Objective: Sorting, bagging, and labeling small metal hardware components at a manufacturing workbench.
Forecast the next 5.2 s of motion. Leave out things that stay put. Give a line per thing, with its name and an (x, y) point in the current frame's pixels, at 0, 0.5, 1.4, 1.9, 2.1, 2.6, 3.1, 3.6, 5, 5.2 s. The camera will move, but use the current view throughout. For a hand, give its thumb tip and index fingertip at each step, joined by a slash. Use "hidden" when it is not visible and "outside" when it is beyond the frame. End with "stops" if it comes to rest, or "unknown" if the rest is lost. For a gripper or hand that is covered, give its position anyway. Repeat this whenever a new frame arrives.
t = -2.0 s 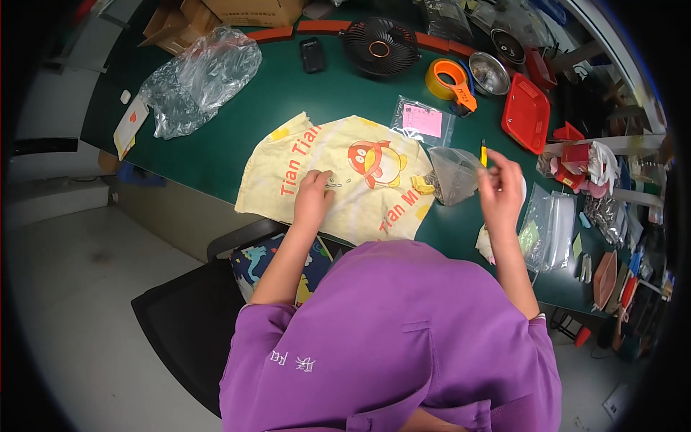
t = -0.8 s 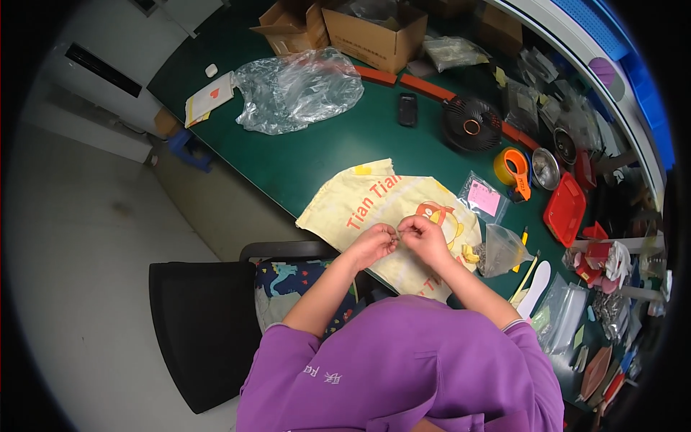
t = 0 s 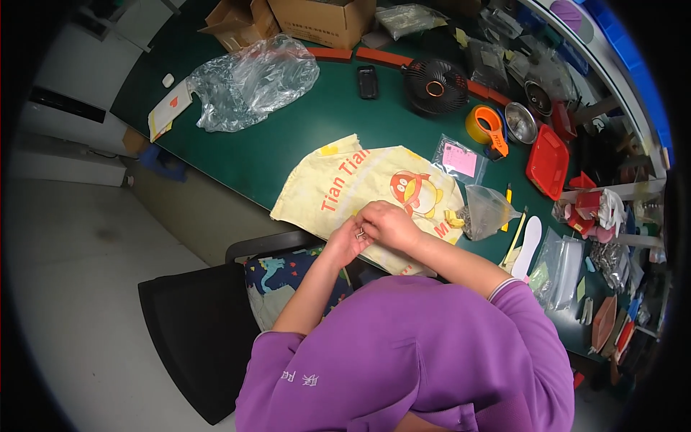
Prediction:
handful of small metal parts: (360, 232) (338, 238) (426, 197) hidden hidden hidden hidden hidden hidden hidden
large crumpled clear plastic bag: (254, 82) (254, 82) (254, 82) (245, 91) (256, 71) (265, 86) (456, 310) (480, 322) (473, 301) (481, 266)
left hand: (356, 216)/(366, 219) (340, 223)/(344, 220) (402, 195)/(406, 174) (205, 126)/(200, 139) (216, 94)/(212, 91) (266, 106)/(262, 100) (460, 266)/(467, 269) (488, 302)/(483, 310) (475, 296)/(474, 294) (478, 272)/(475, 267)
right hand: (367, 224)/(364, 218) (387, 209)/(385, 206) (426, 185)/(416, 187) (412, 242)/(418, 241) (418, 245)/(418, 245) (407, 233)/(409, 231) (493, 307)/(486, 290) (468, 356)/(469, 346) (433, 362)/(431, 357) (425, 362)/(422, 359)

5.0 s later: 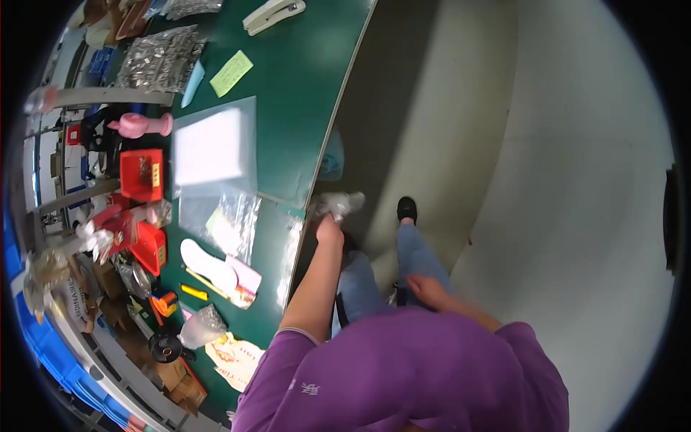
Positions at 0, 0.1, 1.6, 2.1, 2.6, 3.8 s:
handful of small metal parts: hidden hidden hidden (271, 333) (254, 341) hidden
large crumpled clear plastic bag: (338, 204) (300, 187) hidden hidden hidden hidden
flat empty clear plastic bag: (219, 224) (219, 224) (219, 224) (219, 224) (206, 225) (208, 154)
left hand: (326, 212)/(327, 208) (302, 202)/(298, 206) (295, 318)/(302, 302) (260, 330)/(262, 321) (249, 335)/(247, 327) (247, 320)/(245, 314)
right hand: (407, 282)/(405, 279) (409, 288)/(407, 286) (309, 345)/(296, 348) (231, 323)/(219, 327) (247, 266)/(218, 257) (238, 215)/(213, 200)

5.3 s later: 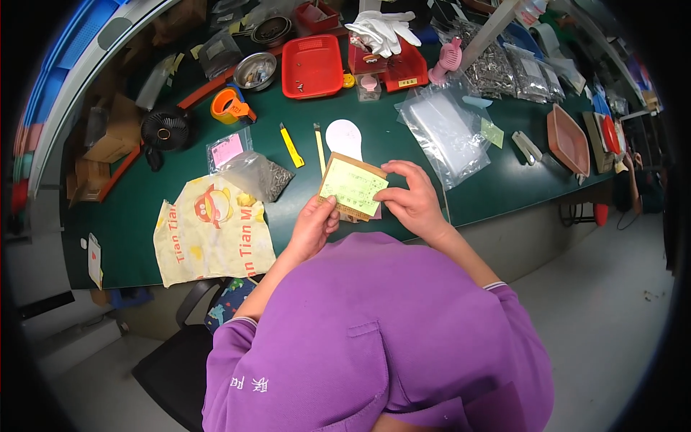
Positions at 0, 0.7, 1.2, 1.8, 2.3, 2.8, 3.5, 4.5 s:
green label on brown card: (353, 186) (358, 169) (281, 131) (246, 140) (257, 166) (262, 165) hidden (271, 184)
left hand: (332, 197)/(334, 203) (297, 188)/(311, 191) (216, 181)/(223, 177) (243, 161)/(246, 162) (237, 162)/(240, 161) (232, 165)/(236, 165) (243, 172)/(245, 170) (257, 180)/(272, 167)
right hand: (391, 198)/(385, 196) (375, 164)/(370, 157) (290, 127)/(288, 119) (248, 137)/(247, 131) (263, 158)/(257, 155) (282, 167)/(273, 154) (301, 188)/(294, 180) (291, 189)/(289, 184)

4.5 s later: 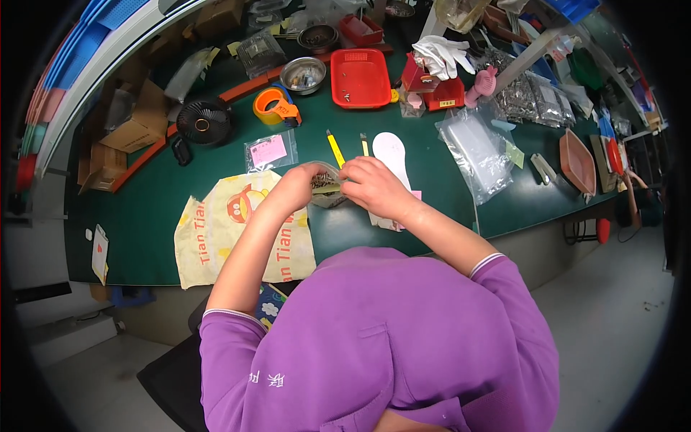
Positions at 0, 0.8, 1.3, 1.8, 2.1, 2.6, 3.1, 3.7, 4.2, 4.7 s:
clear bag of metal parts: (326, 186) (325, 190) (343, 237) (343, 235) (346, 239) (339, 247) (351, 238) (340, 247) (341, 242) (336, 238)
green label on brown card: (326, 189) (326, 192) hidden hidden hidden hidden (343, 237) (342, 240) (341, 244) hidden
small clear bag with pink label: (269, 151) (269, 151) (269, 151) (269, 151) (269, 151) (273, 152) (357, 192) (334, 240) hidden hidden
left hand: (310, 184)/(326, 172) (292, 198)/(290, 188) (313, 252)/(309, 243) (307, 239)/(307, 239) (314, 252)/(312, 245) (314, 258)/(318, 255) (325, 245)/(325, 233) (328, 256)/(324, 229) (325, 249)/(321, 224) (327, 248)/(326, 223)
right hand: (351, 195)/(350, 190) (362, 199)/(363, 192) (380, 231)/(378, 221) (382, 224)/(383, 220) (378, 226)/(375, 220) (287, 164)/(288, 142) (376, 201)/(366, 187) (366, 234)/(347, 229) (362, 237)/(360, 232) (343, 245)/(350, 244)

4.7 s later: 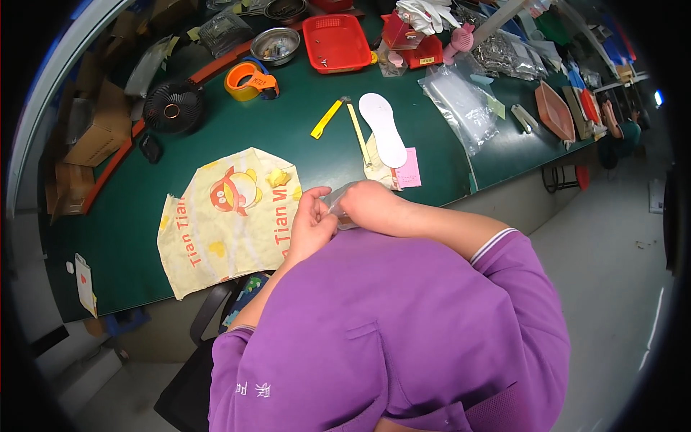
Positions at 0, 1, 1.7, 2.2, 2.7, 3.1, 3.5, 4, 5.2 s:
left hand: (334, 217)/(327, 191) (312, 211)/(312, 212) (313, 205)/(314, 208) (309, 196)/(311, 201) (317, 201)/(318, 205) (314, 202)/(314, 201) (312, 201)/(310, 200) (298, 209)/(300, 207) (314, 214)/(312, 211)
right hand: (349, 212)/(355, 209) (388, 209)/(389, 194) (356, 211)/(363, 207) (355, 216)/(353, 192) (353, 230)/(360, 217) (342, 220)/(342, 211) (365, 198)/(371, 189) (376, 188)/(376, 184) (375, 202)/(377, 199)

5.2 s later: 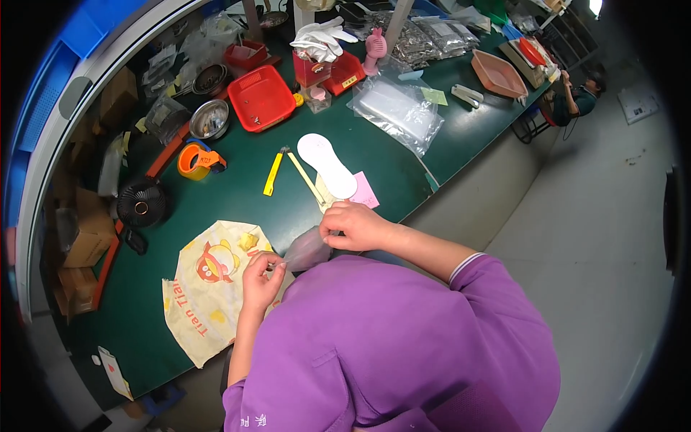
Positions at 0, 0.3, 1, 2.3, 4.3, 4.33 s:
clear bag of metal parts: (308, 251) (308, 253) (309, 249) (314, 245) (342, 222) (342, 222)
left hand: (283, 266)/(279, 264) (288, 267)/(283, 264) (296, 255)/(290, 253) (300, 254)/(296, 253) (325, 218)/(323, 212) (338, 210)/(337, 204)
right hand: (330, 239)/(331, 236) (330, 243)/(330, 239) (324, 243)/(324, 237) (332, 240)/(335, 236) (421, 131)/(428, 113) (418, 137)/(424, 119)

